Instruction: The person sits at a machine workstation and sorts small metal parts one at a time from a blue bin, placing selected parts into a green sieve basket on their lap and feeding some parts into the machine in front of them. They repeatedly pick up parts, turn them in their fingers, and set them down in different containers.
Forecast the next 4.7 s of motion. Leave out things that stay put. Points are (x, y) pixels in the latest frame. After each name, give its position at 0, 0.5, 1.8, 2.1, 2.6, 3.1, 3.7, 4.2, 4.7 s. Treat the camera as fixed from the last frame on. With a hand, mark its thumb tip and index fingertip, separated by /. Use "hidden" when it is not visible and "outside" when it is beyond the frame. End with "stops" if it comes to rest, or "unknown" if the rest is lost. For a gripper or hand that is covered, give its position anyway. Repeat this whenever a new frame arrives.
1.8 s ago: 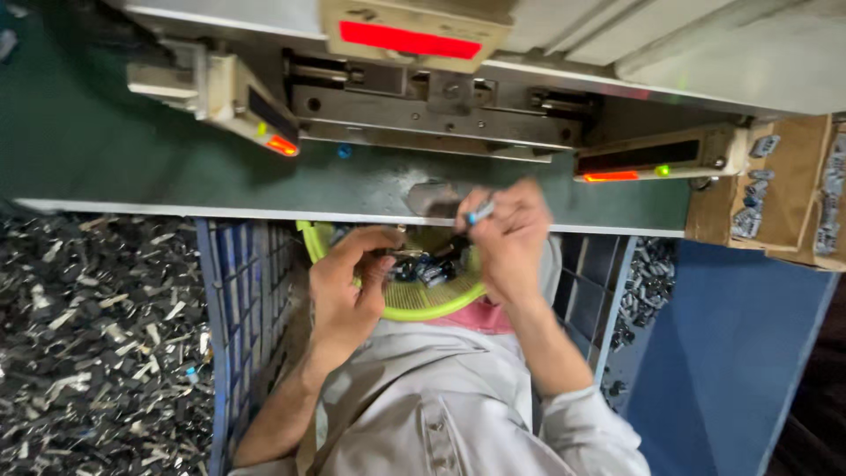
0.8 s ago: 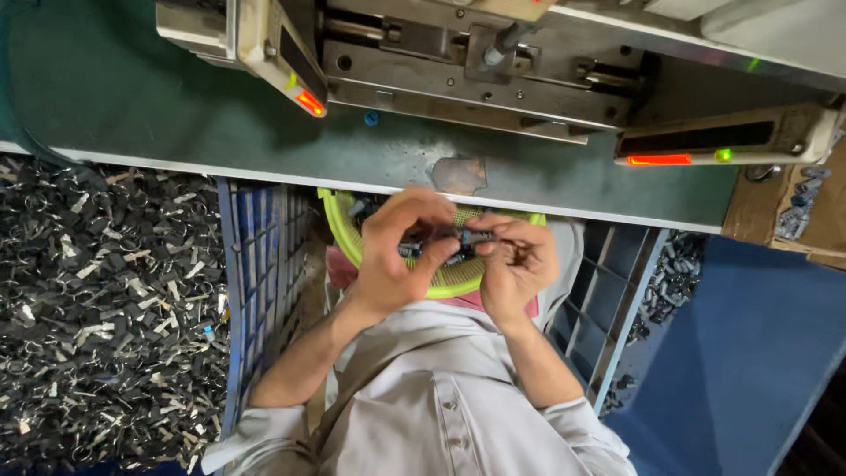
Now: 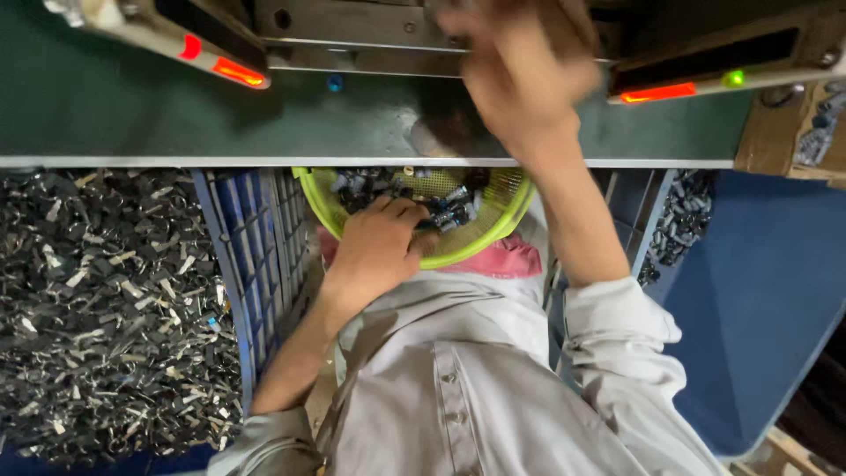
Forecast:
small lock cylinder with blue cap: hidden hidden (495, 219) (494, 191) outside outside outside hidden hidden
black-headed metal key: hidden hidden (467, 231) (418, 230) hidden hidden hidden hidden hidden
small lock cylinder with blue cap: hidden hidden hidden hidden hidden (437, 229) (450, 205) hidden hidden
left hand: (429, 238)/(426, 217) (479, 206)/(480, 198) (473, 238)/(472, 226) (414, 235)/(414, 224) (428, 258)/(426, 272) (409, 230)/(397, 220) (399, 239)/(398, 225) (416, 232)/(414, 219) (460, 212)/(469, 206)
right hand: (480, 17)/(489, 24) (496, 60)/(488, 54) (501, 210)/(515, 206) (485, 197)/(509, 176) outside (449, 220)/(445, 212) (443, 204)/(469, 193) (483, 13)/(467, 19) unknown

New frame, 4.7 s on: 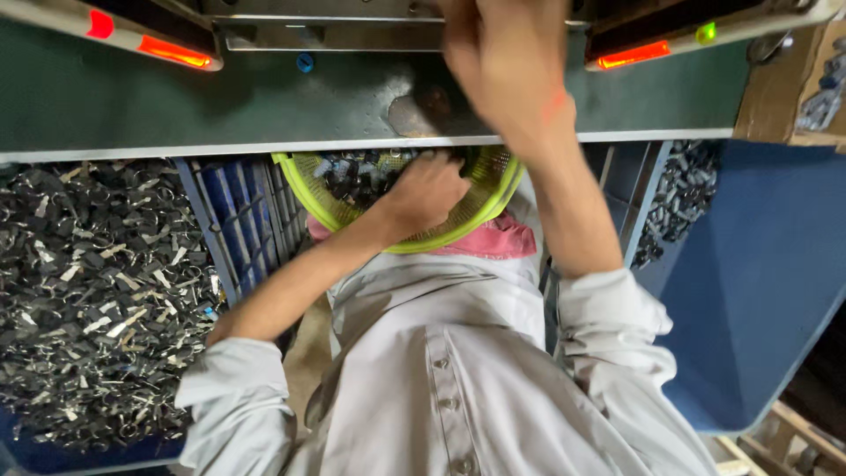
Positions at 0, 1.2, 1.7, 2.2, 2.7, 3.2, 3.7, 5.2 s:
small lock cylinder with blue cap: hidden (472, 188) outside outside outside hidden hidden hidden
left hand: (452, 193)/(461, 187) (403, 245)/(405, 229) (359, 223)/(375, 219) (353, 202)/(369, 208) (408, 193)/(408, 186) (307, 278)/(292, 251) (425, 204)/(423, 183) (405, 183)/(404, 175)

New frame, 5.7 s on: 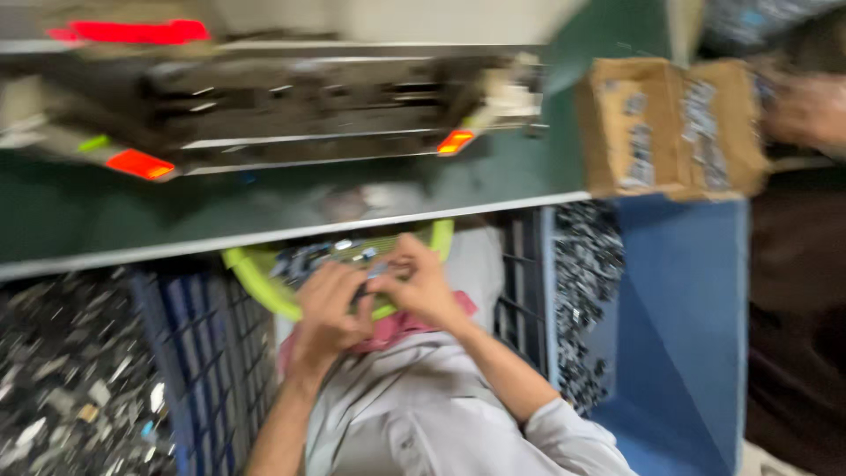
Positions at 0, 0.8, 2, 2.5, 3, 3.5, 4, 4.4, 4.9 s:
small lock cylinder with blue cap: (379, 271) (332, 107) hidden hidden hidden hidden hidden hidden hidden
small lock cylinder with blue cap: hidden hidden hidden hidden hidden (373, 276) (377, 276) (405, 272) (366, 162)
black-headed metal key: hidden hidden hidden hidden hidden hidden (354, 289) (372, 347) hidden
left hand: (366, 292)/(364, 282) (297, 299)/(326, 297) (197, 363)/(167, 355) (361, 292)/(380, 271) (355, 304)/(367, 290) (367, 303)/(357, 270) (358, 293)/(350, 280) (347, 339)/(349, 330) (291, 334)/(321, 325)
right hand: (368, 276)/(386, 256) (359, 104)/(334, 91) (385, 245)/(398, 231) unknown

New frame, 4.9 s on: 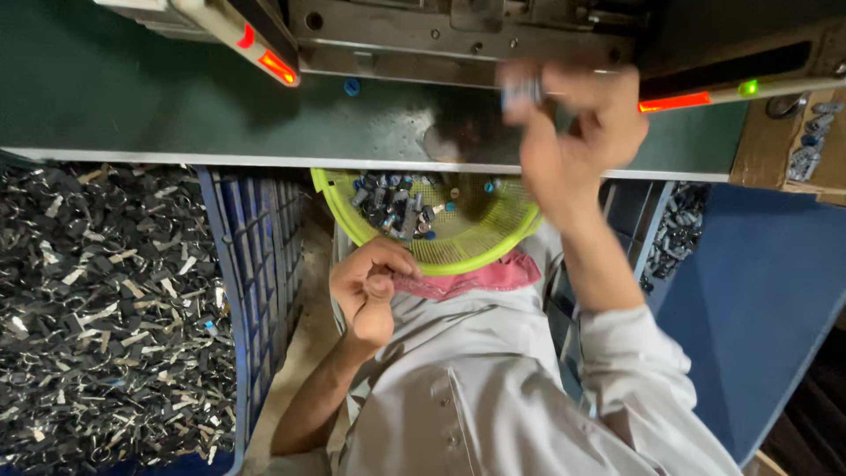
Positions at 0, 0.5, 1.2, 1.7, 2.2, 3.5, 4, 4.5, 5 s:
small lock cylinder with blue cap: (521, 93) outside hidden hidden hidden hidden hidden hidden hidden
left hand: (383, 278)/(406, 268) (385, 260)/(395, 261) (402, 252)/(413, 232) (412, 251)/(411, 227) (428, 214)/(425, 211) (393, 299)/(390, 287) (387, 240)/(397, 224) (381, 228)/(384, 228) (430, 243)/(445, 224)
right hand: (525, 89)/(554, 79) (467, 172)/(459, 135) (439, 220)/(451, 207) unknown

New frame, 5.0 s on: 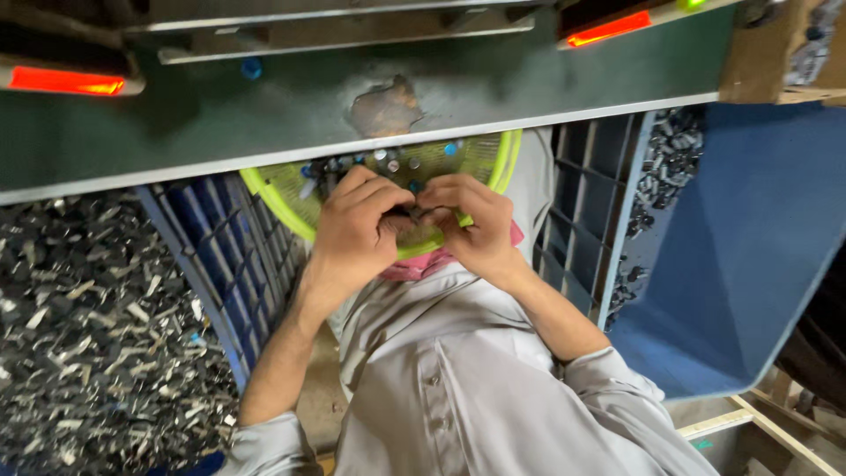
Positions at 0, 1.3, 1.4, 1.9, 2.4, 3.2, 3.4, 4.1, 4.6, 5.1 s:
small lock cylinder with blue cap: hidden (462, 205) (464, 203) (436, 200) (371, 206) (430, 177) (444, 170) outside stops
black-headed metal key: hidden (435, 214) (433, 215) (400, 232) (329, 218) (356, 205) hidden hidden hidden hidden
black-headed metal key: hidden hidden hidden hidden hidden hidden hidden hidden (323, 218) (352, 209)
left hand: (395, 219)/(406, 197) (450, 210)/(446, 203) (445, 212)/(445, 204) (415, 231)/(412, 207) (361, 201)/(347, 195) (367, 206)/(370, 201) (391, 208)/(394, 211) (390, 214)/(392, 221) (346, 216)/(360, 218) (373, 209)/(363, 193)
right hand: (441, 212)/(431, 201) (471, 205)/(482, 199) (464, 207)/(484, 193) (425, 203)/(452, 194) (384, 215)/(400, 205) (422, 191)/(428, 163) (432, 180)/(448, 160) outside (379, 198)/(370, 151) (410, 183)/(428, 168)

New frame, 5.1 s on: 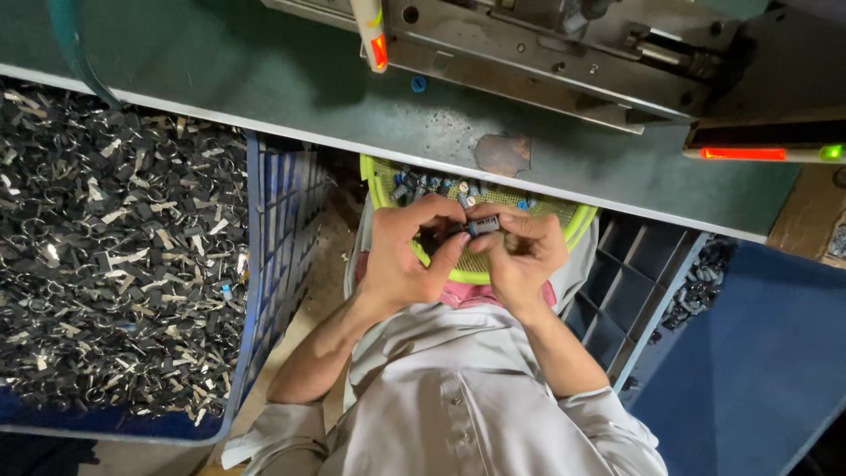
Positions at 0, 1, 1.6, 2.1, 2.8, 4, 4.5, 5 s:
left hand: (464, 236)/(462, 220) (452, 203)/(463, 192) (456, 212)/(477, 200) (468, 225)/(481, 210) (508, 248)/(503, 243) (438, 223)/(443, 226) (436, 235)/(434, 232) (441, 238)/(446, 224)
right hand: (487, 228)/(510, 221) (573, 52)/(560, 45) (534, 234)/(543, 232) (501, 229)/(498, 219) (509, 252)/(532, 248) (611, 52)/(628, 67) (483, 237)/(495, 225) (481, 229)/(494, 225)

